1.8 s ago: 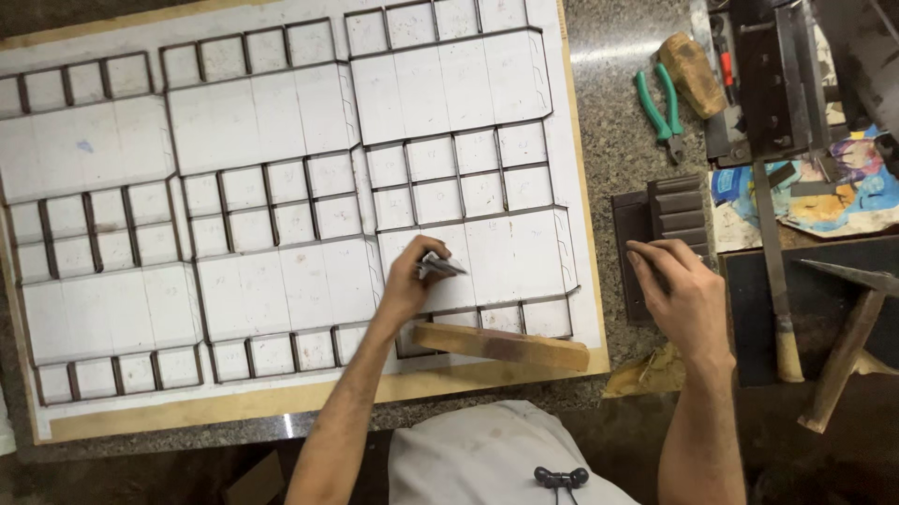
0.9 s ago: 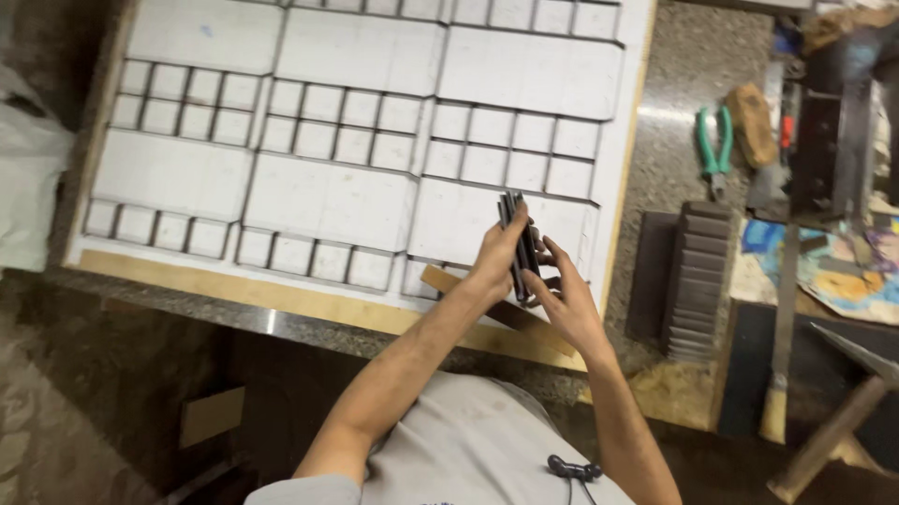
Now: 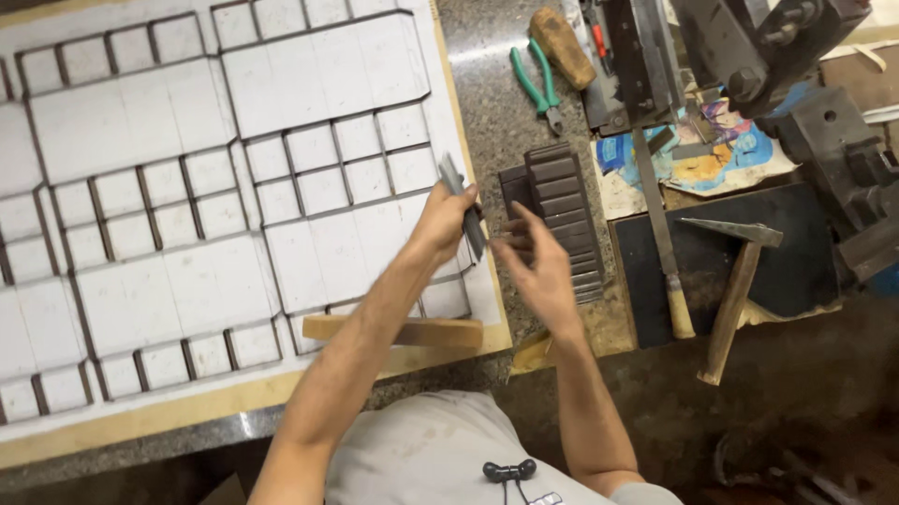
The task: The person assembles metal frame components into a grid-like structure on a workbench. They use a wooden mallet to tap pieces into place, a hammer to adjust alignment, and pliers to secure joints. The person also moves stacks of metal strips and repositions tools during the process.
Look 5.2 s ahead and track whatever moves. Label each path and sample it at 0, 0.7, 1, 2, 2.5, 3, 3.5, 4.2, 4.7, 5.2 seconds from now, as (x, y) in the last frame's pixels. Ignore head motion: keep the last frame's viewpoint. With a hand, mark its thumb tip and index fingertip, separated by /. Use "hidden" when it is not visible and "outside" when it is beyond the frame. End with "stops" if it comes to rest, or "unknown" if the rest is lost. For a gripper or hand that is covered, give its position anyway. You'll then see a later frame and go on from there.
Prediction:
long wooden block mallet: (396, 332) (396, 332) (396, 332) (396, 332) (380, 319) (366, 304) (299, 304) (222, 307) (216, 307) (79, 291)
large bunch of metal strips: (462, 208) (498, 73) (510, 98) (478, 71) stops
small bunch of metal strips: hidden hidden hidden (472, 79) (205, 290) (150, 316) stops
flat metal strip: hidden hidden hidden hidden hidden (125, 316) (20, 356) outside outside outside
left hand: (476, 182)/(473, 182) (496, 99)/(490, 86) (507, 94)/(496, 85) (478, 108)/(462, 92) (237, 291)/(219, 285) (138, 314)/(137, 310) (64, 349)/(50, 340) (33, 342)/(22, 343) (37, 341)/(11, 345) (55, 355)/(36, 350)
right hand: (495, 245)/(516, 204) (546, 250)/(549, 216) (509, 258)/(510, 227) (492, 266)/(495, 236) (410, 355)/(394, 300) (388, 330)/(384, 297) (272, 309)/(284, 295) (190, 326)/(207, 297) (202, 337)/(213, 293) (90, 337)/(77, 281)

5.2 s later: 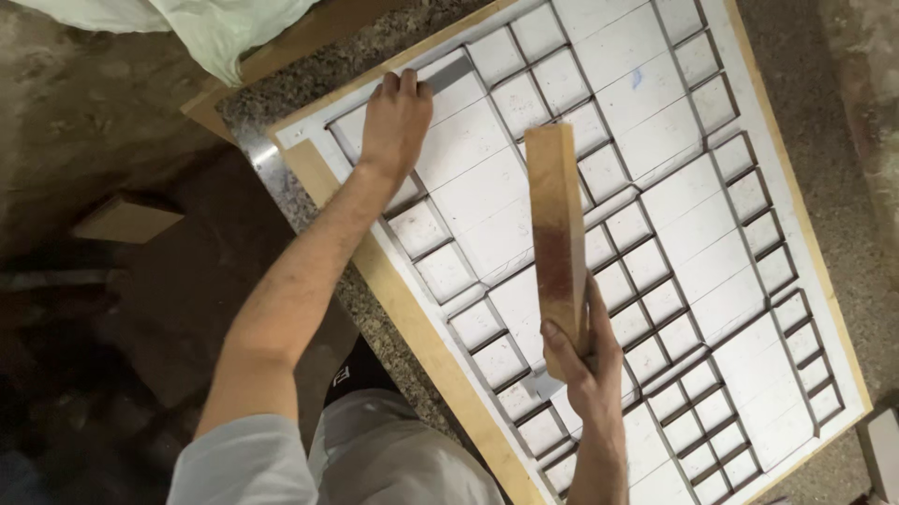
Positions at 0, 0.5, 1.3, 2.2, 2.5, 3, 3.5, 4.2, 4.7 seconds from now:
long wooden block mallet: (559, 250) (549, 267) (521, 116) (443, 144) (461, 152) (612, 329) (722, 391) (672, 356) (621, 292)
flat metal strip: (440, 79) (437, 105) (440, 98) (438, 48) stops
flat metal strip: hidden hidden hidden hidden hidden hidden hidden (539, 191) (478, 96)
left hand: (404, 112)/(413, 95) (412, 131)/(428, 110) (416, 127)/(425, 104) (292, 152)/(275, 119) (290, 152)/(274, 121) (501, 272)/(505, 250) (576, 289)/(566, 281) (526, 209)/(528, 194) (466, 105)/(476, 98)
right hand: (546, 324)/(587, 273) (539, 331)/(570, 288) (516, 218)/(553, 171) (476, 236)/(486, 187) (483, 232)/(498, 189) (586, 397)/(620, 358) (673, 432)/(711, 412) (642, 400)/(674, 370) (605, 354)/(638, 315)

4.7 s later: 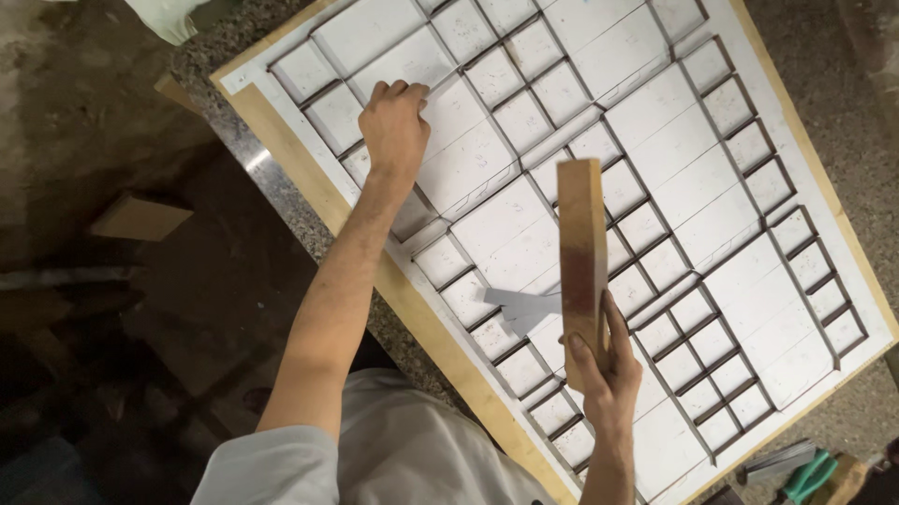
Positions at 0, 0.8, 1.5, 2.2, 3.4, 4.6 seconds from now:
long wooden block mallet: (583, 274) (475, 108) (492, 105) (441, 123) (641, 358) (615, 317)
flat metal strip: (520, 299) (520, 299) (520, 299) (520, 299) (531, 305) (478, 142)
left hand: (415, 103)/(424, 95) (406, 113)/(413, 100) (408, 108)/(393, 68) (275, 159)/(250, 134) (519, 297)/(514, 286) (453, 159)/(451, 134)
right hand: (575, 337)/(607, 294) (497, 178)/(512, 129) (493, 201)/(513, 157) (457, 226)/(466, 177) (617, 400)/(653, 369) (604, 371)/(631, 335)

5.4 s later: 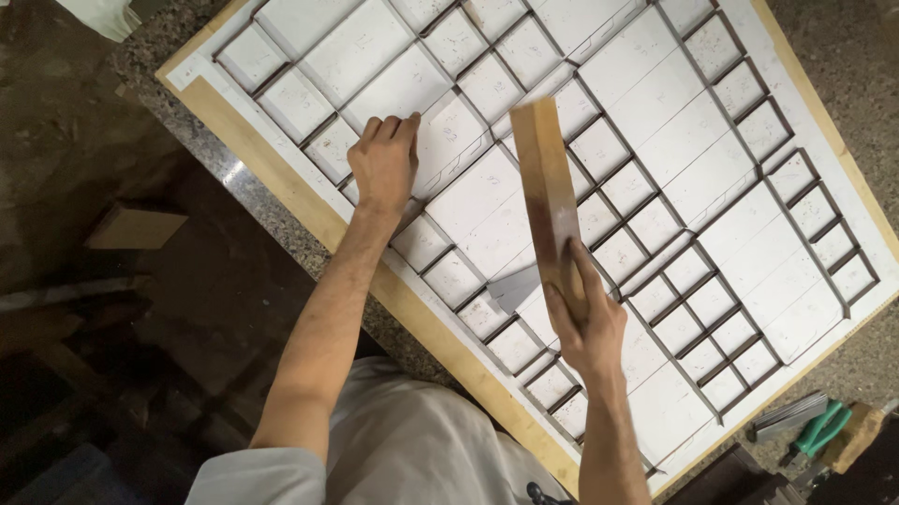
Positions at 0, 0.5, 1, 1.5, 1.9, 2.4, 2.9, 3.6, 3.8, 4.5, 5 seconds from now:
long wooden block mallet: (551, 210) (507, 86) (461, 122) (466, 112) (430, 148) (413, 141) (399, 138) (431, 155) (401, 163) (428, 131) (545, 299)
flat metal strip: (426, 112) (414, 106) (406, 115) (420, 106) (402, 109) stops
left hand: (410, 123)/(412, 120) (401, 130)/(411, 120) (405, 127)/(408, 120) (406, 123)/(393, 108) (278, 141)/(254, 120) (259, 139)/(231, 118) (258, 141)/(237, 115) (257, 131)/(237, 113) (258, 135)/(235, 112) (246, 116)/(219, 99) (423, 224)/(424, 205)
right hand: (555, 291)/(580, 248) (501, 189)/(524, 143) (493, 202)/(500, 148) (476, 211)/(493, 165) (467, 217)/(468, 172) (453, 230)/(459, 182) (463, 240)/(454, 194) (463, 241)/(461, 191) (456, 235)/(455, 185) (450, 218)/(461, 187) (528, 362)/(562, 321)

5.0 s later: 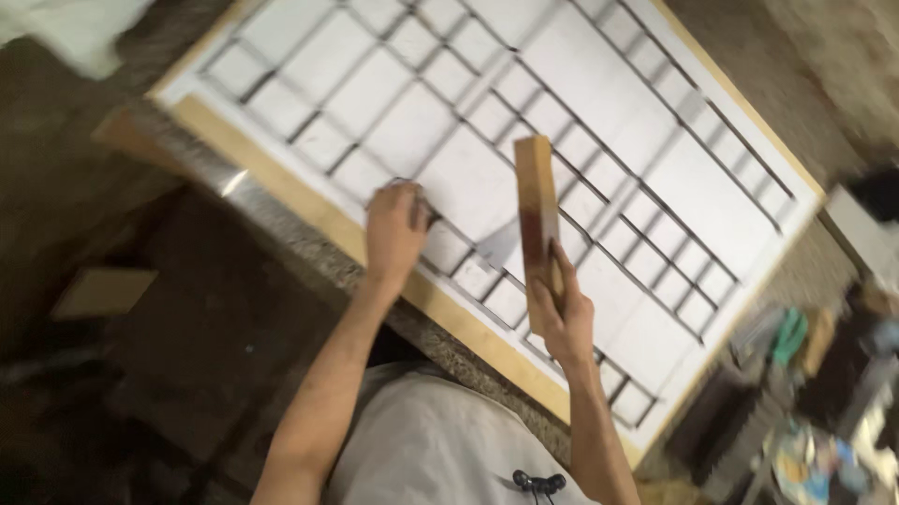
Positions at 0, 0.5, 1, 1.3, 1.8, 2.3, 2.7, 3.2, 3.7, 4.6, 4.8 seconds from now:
long wooden block mallet: (538, 234) (616, 299) (609, 278) (597, 271) (584, 264) (577, 262) (577, 264) (571, 262) (564, 261) (558, 272) (556, 267)
flat metal strip: hidden (506, 204) (449, 181) (425, 165) (447, 107) (448, 131) (448, 135) (449, 134) (441, 134) (450, 166) (446, 168)
left hand: (419, 205)/(414, 190) (488, 207)/(480, 204) (439, 204)/(431, 187) (421, 184)/(409, 166) (449, 116)/(445, 109) (446, 137)/(442, 136) (443, 141)/(439, 140) (439, 138)/(439, 138) (437, 123)/(436, 96) (434, 184)/(436, 179) (433, 184)/(435, 179)
right hand: (541, 290)/(557, 249) (610, 335)/(631, 304) (617, 319)/(624, 281) (611, 311)/(614, 274) (597, 304)/(600, 270) (593, 300)/(594, 267) (594, 302)/(596, 267) (590, 302)/(590, 268) (586, 306)/(584, 270) (578, 307)/(576, 270) (577, 304)/(576, 266)

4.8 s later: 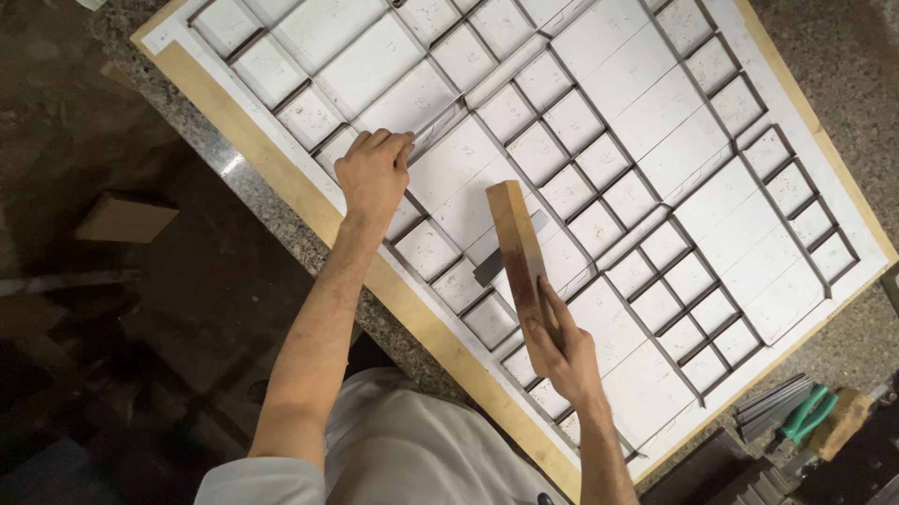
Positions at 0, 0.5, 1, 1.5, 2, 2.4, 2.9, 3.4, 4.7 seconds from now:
long wooden block mallet: (523, 276) (542, 202) (528, 142) (566, 103) (542, 123) (546, 123) (513, 74) (468, 112) (469, 81)
right hand: (532, 325)/(547, 282) (547, 272)/(569, 222) (522, 227)/(549, 177) (550, 186)/(585, 127) (542, 208)/(570, 152) (542, 203)/(571, 147) (517, 187)/(538, 133) (502, 175)/(507, 134) (494, 167)/(523, 107)

